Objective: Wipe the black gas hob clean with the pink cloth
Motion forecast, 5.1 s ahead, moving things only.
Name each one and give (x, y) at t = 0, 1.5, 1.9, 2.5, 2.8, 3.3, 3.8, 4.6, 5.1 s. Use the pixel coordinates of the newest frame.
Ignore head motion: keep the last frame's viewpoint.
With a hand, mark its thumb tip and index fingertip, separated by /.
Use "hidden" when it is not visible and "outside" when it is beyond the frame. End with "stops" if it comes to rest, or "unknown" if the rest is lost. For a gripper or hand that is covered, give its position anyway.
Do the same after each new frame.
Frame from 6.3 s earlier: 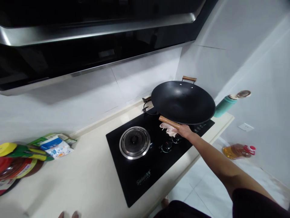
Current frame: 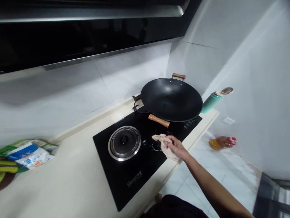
pink cloth: (166, 146) (180, 138) (166, 129) (150, 132) (157, 136) (158, 134) (150, 126) (123, 187) (139, 153)
right hand: (164, 142)/(165, 140) (177, 136)/(180, 131) (162, 128)/(163, 120) (151, 131)/(148, 125) (158, 135)/(157, 127) (166, 143)/(159, 138) (150, 134)/(147, 125) (125, 203)/(123, 194) (138, 157)/(136, 146)

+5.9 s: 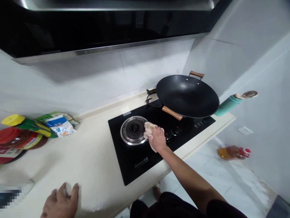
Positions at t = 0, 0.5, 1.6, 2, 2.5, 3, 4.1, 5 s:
pink cloth: (150, 133) (180, 144) (151, 121) (143, 114) (149, 137) (133, 169) (150, 129) (116, 123)
right hand: (150, 137)/(151, 129) (183, 144)/(180, 138) unknown

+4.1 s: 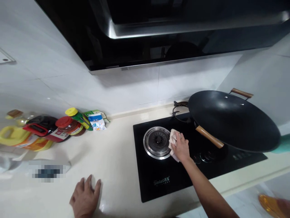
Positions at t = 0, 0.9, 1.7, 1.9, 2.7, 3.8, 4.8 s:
pink cloth: (174, 143) (140, 128) (163, 153) (174, 143) (148, 127) (170, 175) (173, 141)
right hand: (173, 143)/(175, 133) (139, 135)/(137, 128) (166, 162)/(162, 156) (173, 149)/(171, 143) (145, 128)/(146, 125) (168, 167)/(167, 164) (172, 141)/(171, 135)

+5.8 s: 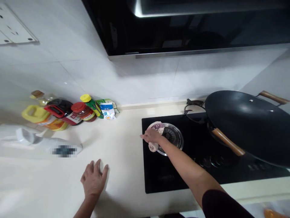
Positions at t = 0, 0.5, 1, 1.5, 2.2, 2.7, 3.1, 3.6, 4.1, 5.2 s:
pink cloth: (155, 134) (173, 153) (184, 146) (186, 144) (173, 121) (151, 128) (162, 156) (194, 130) (188, 139) (149, 193)
right hand: (139, 137)/(147, 143) (163, 149)/(168, 161) (177, 149)/(178, 147) (176, 149)/(178, 146) (168, 124)/(168, 122) (148, 140)/(146, 138) (160, 169)/(161, 167) (193, 131)/(195, 126) (183, 141)/(190, 137) (151, 190)/(149, 179)

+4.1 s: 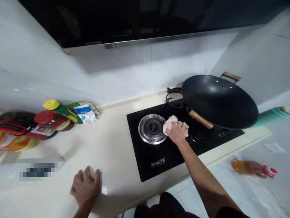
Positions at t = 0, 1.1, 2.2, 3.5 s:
pink cloth: (172, 125) (144, 183) (141, 163) (128, 117)
left hand: (95, 170)/(88, 168) (96, 171)/(92, 168) (96, 172)/(91, 168) (98, 175)/(91, 172)
right hand: (168, 129)/(173, 123) (145, 179)/(142, 171) (138, 158)/(140, 145) (124, 115)/(127, 110)

